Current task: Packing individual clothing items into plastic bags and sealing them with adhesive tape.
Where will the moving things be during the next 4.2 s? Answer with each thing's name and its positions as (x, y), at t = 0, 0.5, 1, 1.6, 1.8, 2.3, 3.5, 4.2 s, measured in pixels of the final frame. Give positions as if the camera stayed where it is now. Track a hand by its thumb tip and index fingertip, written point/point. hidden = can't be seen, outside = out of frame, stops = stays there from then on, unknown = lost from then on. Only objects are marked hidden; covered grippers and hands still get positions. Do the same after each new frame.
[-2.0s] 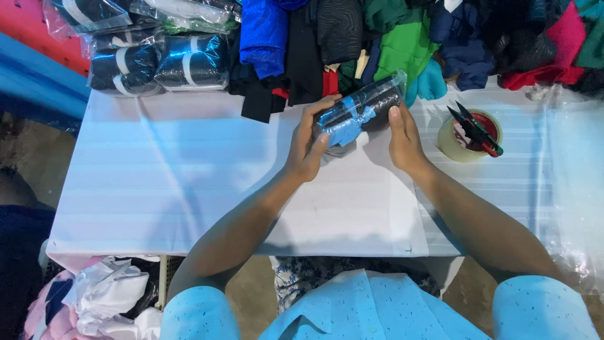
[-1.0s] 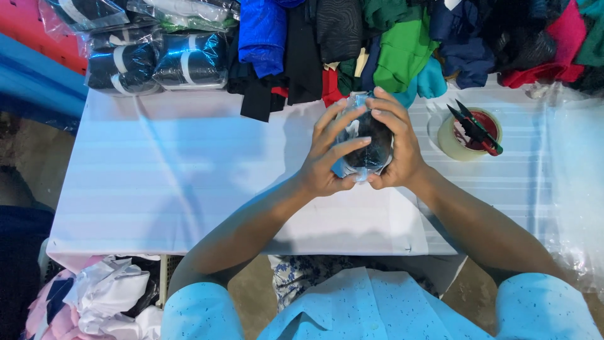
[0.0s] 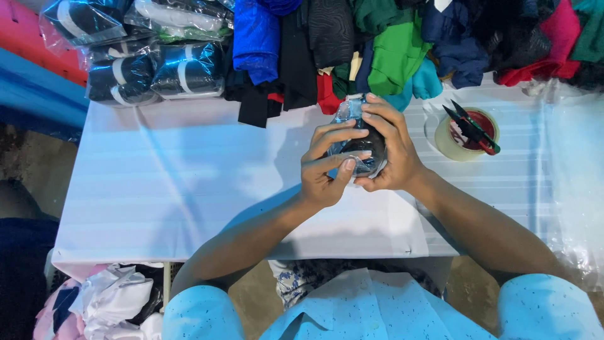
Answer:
left hand: (353, 160)/(371, 152) (348, 158)/(342, 104) (344, 159)/(349, 114) (346, 160)/(362, 129) (343, 160)/(360, 128) (345, 160)/(349, 117) (358, 162)/(351, 121) (358, 155)/(342, 112)
right hand: (348, 186)/(362, 117) (346, 186)/(366, 115) (345, 188)/(360, 118) (346, 188)/(361, 118) (347, 187)/(359, 119) (348, 189)/(359, 120) (366, 179)/(363, 136) (361, 153)/(355, 141)

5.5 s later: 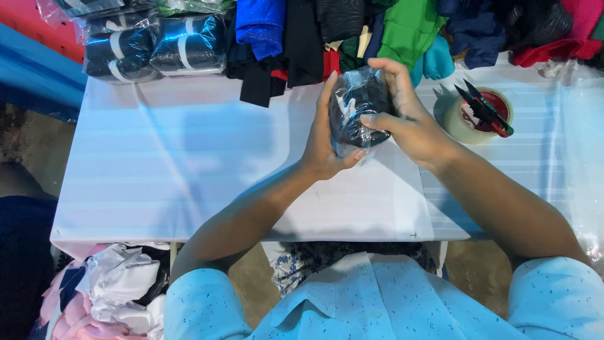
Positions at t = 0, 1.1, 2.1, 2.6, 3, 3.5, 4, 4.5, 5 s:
black garment in clear plastic bag: (360, 110) (365, 112) (321, 114) (331, 106) (284, 108) (296, 113) stops
roll of clear tape: (478, 116) (478, 116) (468, 114) (456, 104) (414, 104) (384, 132) (388, 142) stops
black thread snips: (484, 110) (484, 110) (469, 101) (492, 92) (455, 83) (423, 110) (444, 123) stops
left hand: (363, 148)/(335, 75) (379, 146)/(377, 125) (281, 90)/(288, 89) (348, 127)/(340, 115) (341, 130)/(349, 108) (387, 152)/(380, 105) (389, 156)/(385, 113) (391, 158)/(381, 106) (391, 163)/(386, 112)
right hand: (364, 120)/(370, 63) (384, 97)/(377, 60) (440, 125)/(491, 101) (450, 133)/(468, 91) (408, 142)/(442, 97) (392, 139)/(409, 115) (391, 117)/(424, 127) (392, 122)/(425, 132) (391, 127)/(429, 134)

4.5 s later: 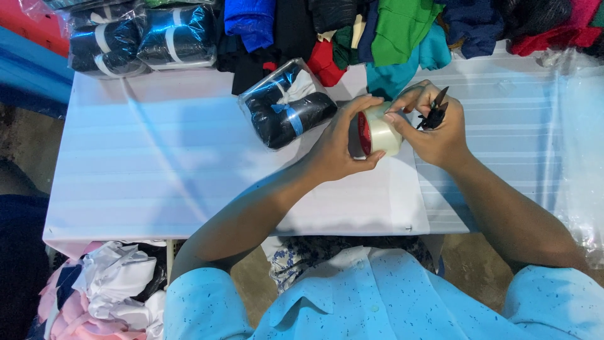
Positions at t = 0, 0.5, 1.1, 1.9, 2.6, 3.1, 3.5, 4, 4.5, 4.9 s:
roll of clear tape: (380, 130) (381, 133) (379, 144) (380, 155) (377, 156) (372, 154) (375, 159) (375, 163) (368, 158) (355, 145)
black thread snips: (434, 111) (435, 113) (430, 149) (445, 129) (435, 139) (434, 149) (450, 124) (448, 120) (444, 73) (451, 80)
left hand: (385, 151)/(373, 97) (385, 155)/(379, 103) (385, 156)/(379, 96) (385, 159)/(380, 102) (385, 162)/(377, 98) (387, 153)/(375, 100) (394, 159)/(382, 93) (394, 166)/(381, 88) (390, 161)/(377, 89) (377, 152)/(351, 78)
right hand: (385, 113)/(419, 124) (384, 119)/(423, 125) (389, 123)/(420, 147) (393, 110)/(429, 133) (390, 115)/(421, 141) (395, 119)/(430, 151) (380, 105)/(413, 130) (383, 111)/(421, 124) (440, 76)/(433, 100) (440, 92)/(439, 97)

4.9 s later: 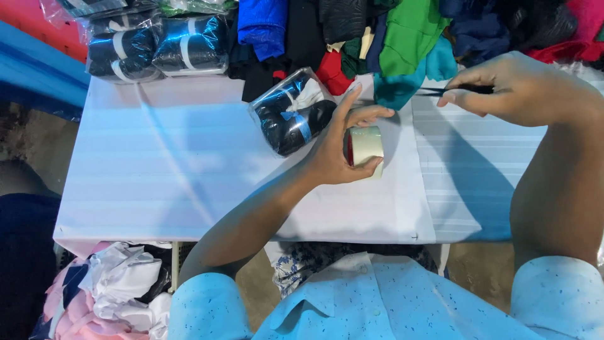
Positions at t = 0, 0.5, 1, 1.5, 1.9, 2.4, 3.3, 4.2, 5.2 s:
black thread snips: (458, 91) (403, 115) (402, 121) (399, 124) (399, 122) (397, 125) (393, 125) (392, 121) (401, 117)
left hand: (384, 160)/(360, 87) (378, 158)/(353, 87) (381, 168)/(365, 97) (382, 170)/(368, 98) (383, 170)/(370, 101) (383, 170)/(369, 99) (383, 164)/(371, 95) (382, 163)/(369, 95) (378, 148)/(339, 84)
right hand: (447, 103)/(446, 107) (408, 127)/(407, 135) (395, 131)/(409, 141) (394, 135)/(411, 140) (394, 134)/(410, 140) (395, 136)/(420, 137) (396, 135)/(393, 142) (391, 135)/(400, 146) (385, 159)/(377, 108)

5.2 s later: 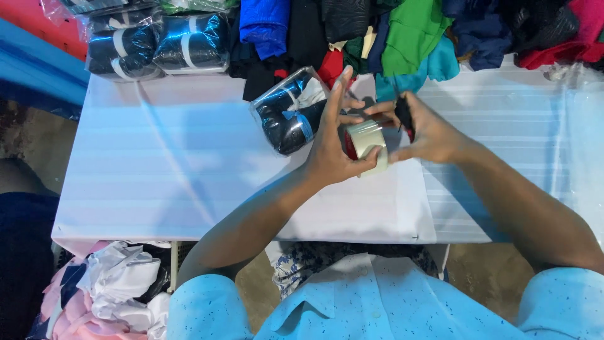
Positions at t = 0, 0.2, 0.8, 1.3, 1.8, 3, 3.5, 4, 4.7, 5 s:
black garment in clear plastic bag: (291, 111) (291, 111) (295, 111) (352, 104) (347, 113) (345, 117) (343, 116) (343, 112) (346, 118) (349, 116)
roll of clear tape: (365, 146) (380, 149) (470, 118) (485, 122) stops
black thread snips: (404, 116) (417, 128) (483, 104) (483, 106) stops
left hand: (381, 148)/(342, 83) (375, 144)/(351, 85) (345, 136)/(353, 63) (372, 138)/(309, 61) (366, 155)/(320, 95) (356, 140)/(322, 107) (347, 134)/(316, 100) (350, 128)/(312, 67) (348, 135)/(321, 84) (348, 125)/(319, 82)
right hand: (388, 158)/(379, 107) (384, 169)/(405, 132) (456, 130)/(506, 104) (429, 103)/(443, 80) (374, 145)/(367, 126) (349, 130)/(356, 140) (342, 117)/(344, 129) (346, 109)/(353, 120) (349, 121)/(356, 93) (352, 119)/(354, 82)

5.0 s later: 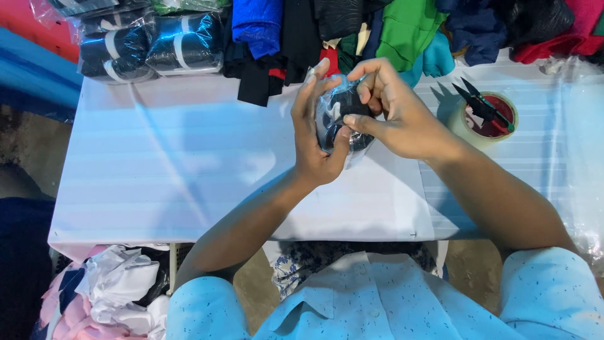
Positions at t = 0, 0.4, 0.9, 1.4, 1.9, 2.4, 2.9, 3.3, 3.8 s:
left hand: (343, 124)/(314, 81) (343, 123)/(306, 76) (349, 125)/(324, 82) (352, 128)/(322, 77) (357, 116)/(355, 107) (354, 114)/(356, 106) (358, 140)/(350, 88) (352, 135)/(338, 86) (355, 134)/(337, 86)
right hand: (348, 118)/(349, 81) (361, 89)/(349, 76) (356, 80)/(344, 58) (354, 85)/(357, 81) (354, 130)/(350, 120) (353, 125)/(354, 113) (356, 125)/(358, 116) (357, 119)/(361, 109) (356, 124)/(360, 111)

